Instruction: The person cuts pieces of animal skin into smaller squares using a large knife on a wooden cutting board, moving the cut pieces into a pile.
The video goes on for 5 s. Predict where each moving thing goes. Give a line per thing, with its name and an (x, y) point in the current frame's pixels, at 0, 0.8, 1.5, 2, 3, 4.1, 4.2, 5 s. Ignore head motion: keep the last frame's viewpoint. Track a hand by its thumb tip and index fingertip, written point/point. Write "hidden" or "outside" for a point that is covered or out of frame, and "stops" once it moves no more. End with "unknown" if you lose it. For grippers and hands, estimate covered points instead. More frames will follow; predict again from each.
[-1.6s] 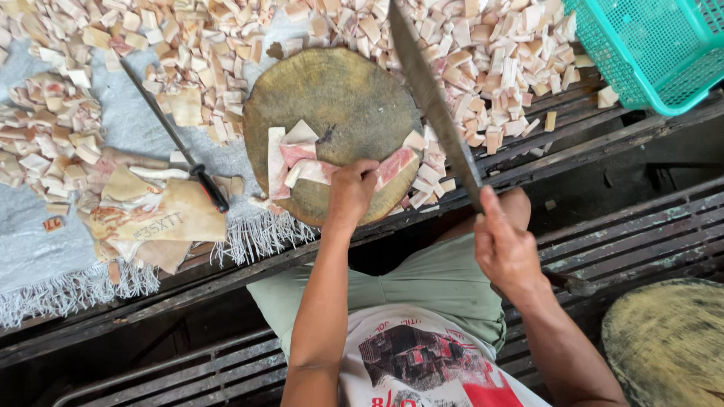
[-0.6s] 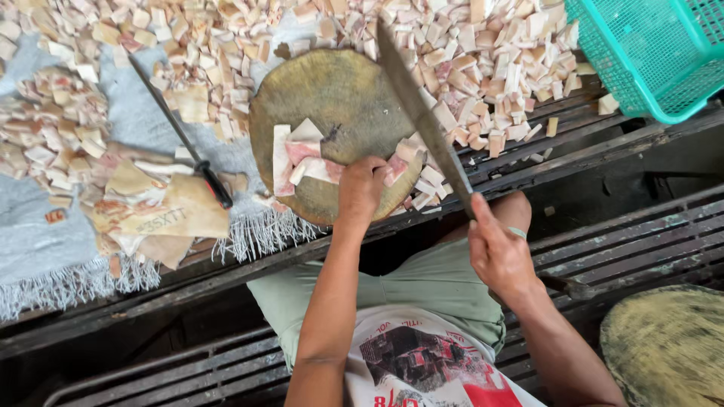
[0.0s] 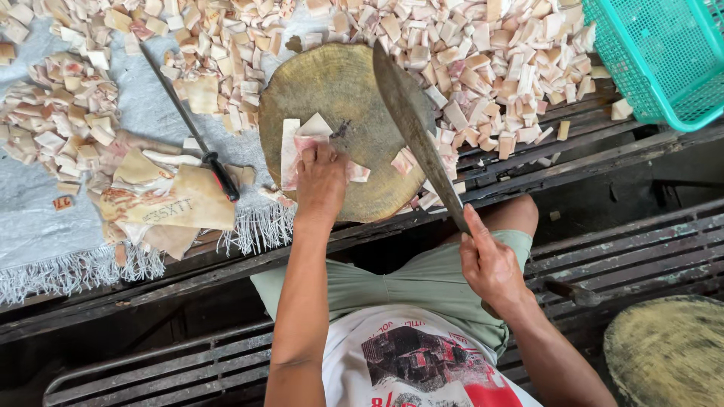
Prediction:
large machete knife: (423, 147) (473, 117) (482, 114) (454, 117) (444, 132) (447, 141) (450, 142) (443, 144)
pink and white strip of animal skin: (343, 170) (409, 170) (393, 183) (392, 181) (385, 183) hidden hidden hidden
pointed strip of animal skin: (313, 131) (313, 131) (313, 131) (313, 131) (313, 131) (315, 130) (326, 133) (404, 186)
left hand: (340, 169)/(343, 158) (411, 167)/(397, 151) (368, 213)/(371, 197) (366, 212)/(377, 194) (384, 206)/(381, 196) (324, 153)/(298, 132) (320, 148)/(305, 132) (381, 212)/(379, 191)
right hand: (467, 240)/(474, 206) (499, 224)/(510, 190) (499, 239)/(520, 211) (480, 235)/(499, 213) (472, 251)/(493, 222) (478, 215)/(482, 186) (476, 215)/(482, 183) (477, 236)/(484, 201)

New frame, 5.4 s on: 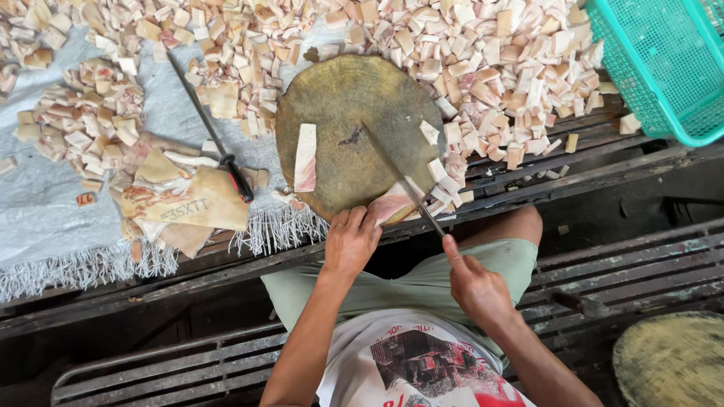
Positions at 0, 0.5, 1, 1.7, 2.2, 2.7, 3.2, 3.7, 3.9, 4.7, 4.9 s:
large machete knife: (407, 187) (521, 138) (470, 128) (465, 134) (466, 138) (404, 175) (450, 126) (431, 177) (451, 161) (438, 156) (483, 128)
pointed strip of animal skin: (395, 201) (386, 204) (385, 200) (382, 199) (377, 199) (381, 191) (381, 191) hidden hidden hidden hidden
white strip of animal skin with pink end: (305, 157) (305, 157) (305, 157) (305, 157) (305, 157) (305, 157) (303, 149) (351, 163) (394, 187) stops
left hand: (375, 227)/(373, 208) (358, 234)/(370, 216) (362, 214)/(373, 198) (371, 208)/(377, 195) (367, 207)/(373, 199) (354, 203)/(355, 195) (320, 177)/(294, 160) (352, 190)/(340, 169) (379, 208)/(379, 183) (364, 222)/(374, 203) (364, 220)/(373, 202)
right hand: (462, 259)/(473, 255) (510, 259)/(533, 237) (503, 251)/(514, 222) (485, 254)/(497, 232) (484, 259)/(498, 239) (462, 271)/(458, 233) (486, 208)/(483, 176) (476, 252)/(475, 217) (485, 239)/(487, 207) (482, 248)/(487, 214) (494, 243)/(513, 220)

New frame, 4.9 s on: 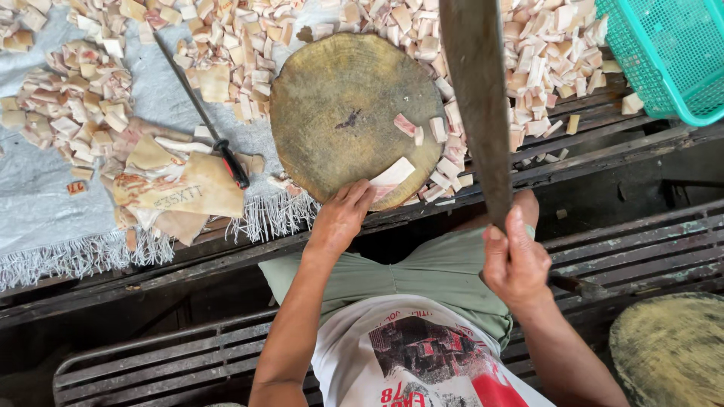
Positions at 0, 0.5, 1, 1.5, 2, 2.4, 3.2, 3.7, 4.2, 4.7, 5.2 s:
large machete knife: (482, 113) (471, 113) (438, 124) (410, 158) (462, 124) (365, 141) (274, 134) (429, 5) (553, 13) (339, 222) (452, 69)
honing steel with red and black handle: (200, 112) (200, 112) (200, 112) (200, 112) (200, 112) (200, 112) (185, 103) (395, 158) (415, 217) (375, 184) (415, 149)
left hand: (360, 209)/(369, 190) (364, 203)/(372, 185) (365, 201)/(372, 187) (366, 199)/(369, 189) (380, 196)/(380, 186) (319, 171)/(313, 163) (226, 137)/(222, 148) (359, 260)/(360, 254) (375, 276)/(375, 268) (350, 287)/(355, 283) (360, 248)/(358, 240)
right hand: (492, 231)/(511, 208) (495, 235)/(512, 209) (482, 245)/(494, 217) (466, 254)/(467, 221) (493, 204)/(506, 168) (400, 195)/(398, 172) (338, 238)/(335, 231) (421, 165)/(415, 163) (460, 182)/(454, 191) (427, 222)/(434, 206) (434, 217)/(438, 214)

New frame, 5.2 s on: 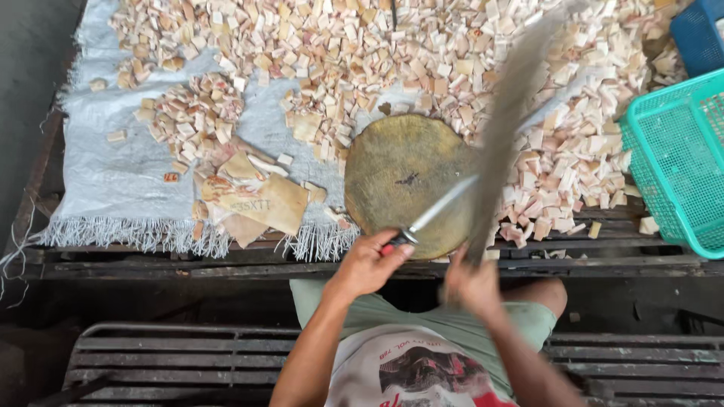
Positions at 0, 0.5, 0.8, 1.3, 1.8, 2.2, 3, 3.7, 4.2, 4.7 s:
large machete knife: (503, 141) (416, 218) (528, 108) (360, 208) (465, 106) (471, 94) (493, 85) (342, 106) (340, 91) (336, 90)
honing steel with red and black handle: (469, 183) (429, 166) (474, 195) (441, 179) (409, 173) (402, 188) (407, 165) (322, 134) (337, 148) (337, 148)
left hand: (406, 253)/(403, 249) (387, 248)/(387, 244) (404, 265)/(404, 261) (387, 261)/(386, 266) (362, 248)/(359, 244) (355, 259)/(353, 251) (351, 243)/(350, 238) (323, 179)/(317, 183) (320, 133)/(309, 109) (310, 122)/(307, 115)
right hand: (467, 255)/(470, 254) (469, 257)/(462, 254) (464, 229)/(469, 228) (451, 239)/(458, 225) (426, 211)/(427, 202) (436, 198)/(438, 201) (463, 171)/(467, 166) (359, 174)/(356, 185) (351, 153)/(345, 149) (347, 136)/(343, 143)

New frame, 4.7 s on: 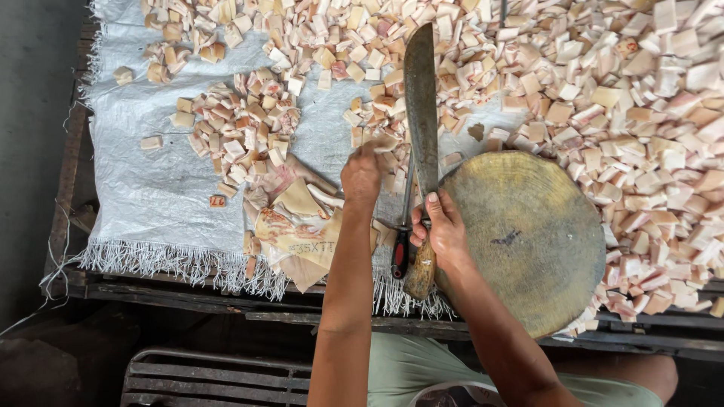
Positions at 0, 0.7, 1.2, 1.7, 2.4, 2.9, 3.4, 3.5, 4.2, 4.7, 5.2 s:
large machete knife: (424, 130) (643, 225) (595, 284) (639, 293) (577, 312) (513, 303) (530, 312) (517, 299) (566, 289) (537, 315) (515, 312)
wide piece of animal skin: (381, 144) (544, 238) (537, 294) (549, 300) (540, 332) (536, 333) (536, 333) (536, 333) (543, 343) (538, 345) (529, 342)
left hand: (377, 154)/(375, 144) (486, 228)/(493, 217) (501, 288)/(491, 286) (504, 298)/(498, 296) (501, 304)/(500, 299) (478, 297)/(466, 284) (474, 295)/(462, 277) (476, 296)/(467, 275) (505, 338)/(506, 308) (483, 323)/(492, 316) (481, 322)/(489, 318)
right hand: (432, 194)/(425, 200) (612, 312)/(602, 310) (602, 382)/(621, 350) outside/(684, 406) outside/(615, 386) (559, 403)/(564, 367) (579, 403)/(584, 377) (567, 404)/(566, 371) (592, 394)/(605, 359) outside/(588, 384) outside/(577, 388)

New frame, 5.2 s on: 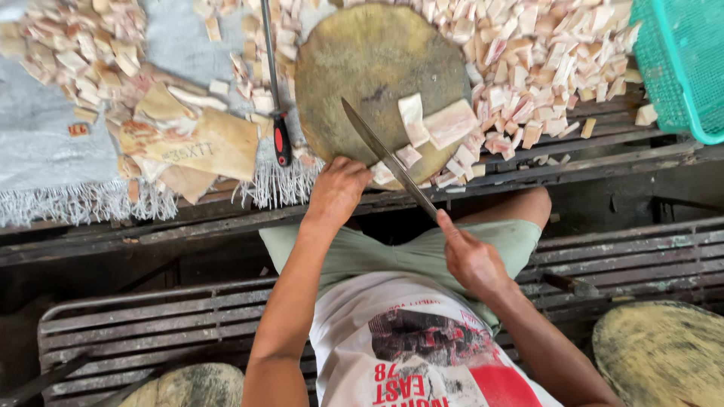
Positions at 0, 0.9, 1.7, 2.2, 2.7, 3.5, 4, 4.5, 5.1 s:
large machete knife: (391, 163) (412, 182) (468, 111) (447, 114) (440, 114) (524, 127) (402, 179) (442, 125) (460, 94)
rectangular piece of animal skin: (450, 123) (450, 123) (450, 123) (450, 123) (450, 123) (468, 112) (349, 96) (404, 154) (391, 158)
short white strip of animal skin: (413, 120) (339, 111) (397, 159) (392, 165) (388, 163) hidden hidden hidden hidden
left hand: (362, 181)/(369, 175) (337, 112)/(336, 103) (379, 164)/(376, 156) (381, 164)/(373, 157) (375, 169)/(363, 161) (449, 114)/(445, 107) (341, 102)/(322, 74) (399, 166)/(379, 135) (366, 168)/(349, 152)
right hand: (452, 240)/(454, 213) (469, 259)/(466, 224) (482, 227)/(494, 202) (471, 233)/(480, 204) (467, 235)/(474, 208) (522, 207)/(537, 175) (460, 245)/(457, 210) (474, 210)/(478, 177) (485, 215)/(501, 189)

